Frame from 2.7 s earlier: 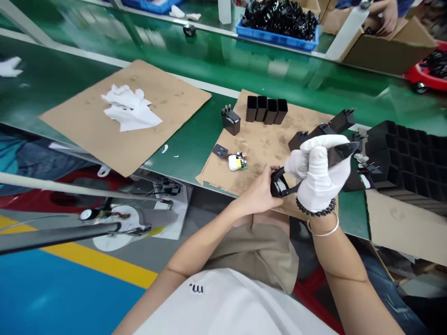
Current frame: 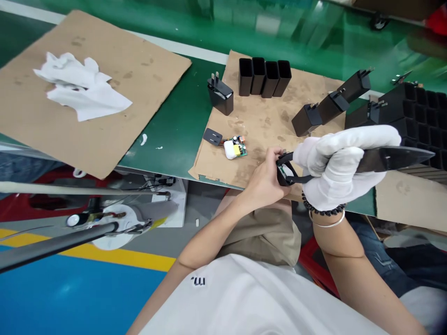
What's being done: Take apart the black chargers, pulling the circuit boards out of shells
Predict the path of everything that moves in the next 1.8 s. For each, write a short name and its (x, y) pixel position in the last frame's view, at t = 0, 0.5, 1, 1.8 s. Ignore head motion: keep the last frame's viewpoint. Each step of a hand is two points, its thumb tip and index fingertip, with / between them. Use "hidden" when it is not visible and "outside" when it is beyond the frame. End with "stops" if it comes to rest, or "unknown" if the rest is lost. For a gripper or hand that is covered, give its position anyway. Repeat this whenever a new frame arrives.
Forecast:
black-handled cutting pliers: (349, 163) (393, 168) outside (327, 162)
black charger with loose plug cover: (285, 172) (296, 170) (297, 177) (337, 204)
left hand: (289, 187)/(286, 155) (305, 183)/(303, 152) (298, 188)/(289, 160) (332, 201)/(329, 180)

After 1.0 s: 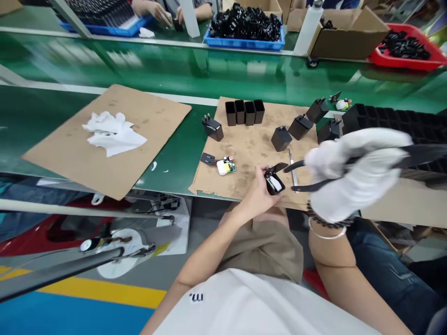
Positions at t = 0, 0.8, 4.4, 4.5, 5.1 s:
black-handled cutting pliers: (356, 166) (302, 168) stops
black charger with loose plug cover: (274, 182) (281, 192) (228, 73) stops
black charger shell: (230, 114) (230, 114) hidden (224, 114) (235, 155)
circuit board with wired plug cover: (342, 103) (342, 103) (269, 173) (270, 172) (265, 174)
left hand: (281, 194)/(270, 171) (295, 196)/(283, 178) unknown
right hand: (361, 142)/(324, 141) (295, 184)/(291, 171) (256, 180)/(257, 162) (256, 181)/(256, 163) (252, 184)/(254, 170)

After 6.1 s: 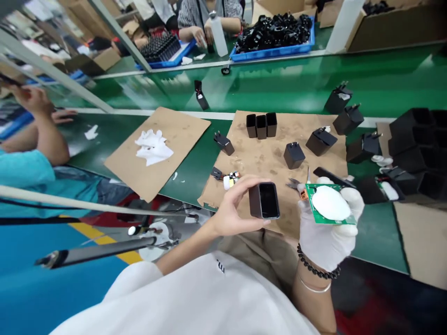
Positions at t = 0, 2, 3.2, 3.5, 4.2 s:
black charger shell: (264, 201) (218, 213) (215, 213) (216, 212) (233, 211)
circuit board with wired plug cover: (330, 204) hidden hidden (229, 222) (232, 211)
left hand: (272, 222)/(271, 181) (218, 247)/(229, 193) (213, 232)/(225, 191) (208, 231)/(228, 189) (213, 221)/(241, 193)

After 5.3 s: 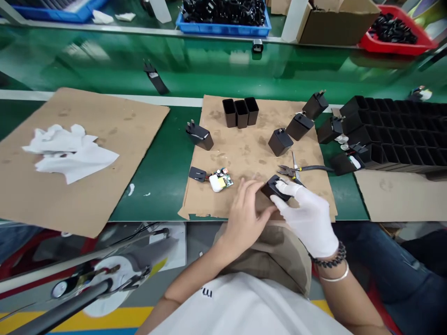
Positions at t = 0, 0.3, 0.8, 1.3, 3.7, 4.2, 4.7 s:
black charger shell: (275, 190) (272, 189) (268, 193) (275, 184) hidden (277, 54) (277, 54)
circuit board with wired plug cover: (421, 94) (421, 94) (421, 94) (421, 94) (421, 94) (371, 63) (329, 37)
left hand: (270, 202)/(266, 184) (236, 202)/(225, 185) (269, 188)/(278, 182) (232, 194)/(241, 189) unknown
right hand: (274, 194)/(270, 184) (264, 197)/(267, 183) (272, 199)/(271, 190) (281, 191)/(276, 182) unknown

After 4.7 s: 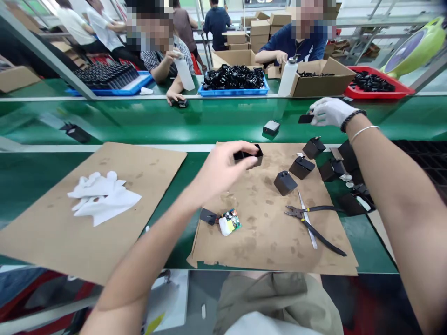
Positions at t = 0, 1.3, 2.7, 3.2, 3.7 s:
black charger shell: (239, 158) (276, 231) (282, 248) (283, 247) (283, 245)
circuit board with wired plug cover: (312, 116) (307, 219) (299, 252) (300, 250) hidden
left hand: (247, 177)/(246, 153) (285, 254)/(261, 208) (288, 263)/(299, 227) (295, 259)/(302, 228) (302, 262)/(301, 226)
right hand: (317, 93)/(304, 107) (323, 207)/(295, 197) (302, 293)/(330, 265) (297, 282)/(324, 259) unknown

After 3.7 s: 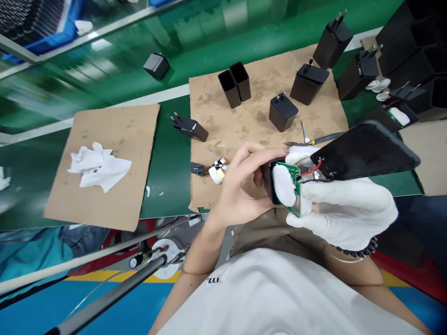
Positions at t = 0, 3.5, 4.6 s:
black charger shell: (270, 182) (252, 187) (260, 190)
left hand: (295, 198)/(293, 156) (269, 193)/(271, 159) (282, 205)/(274, 164)

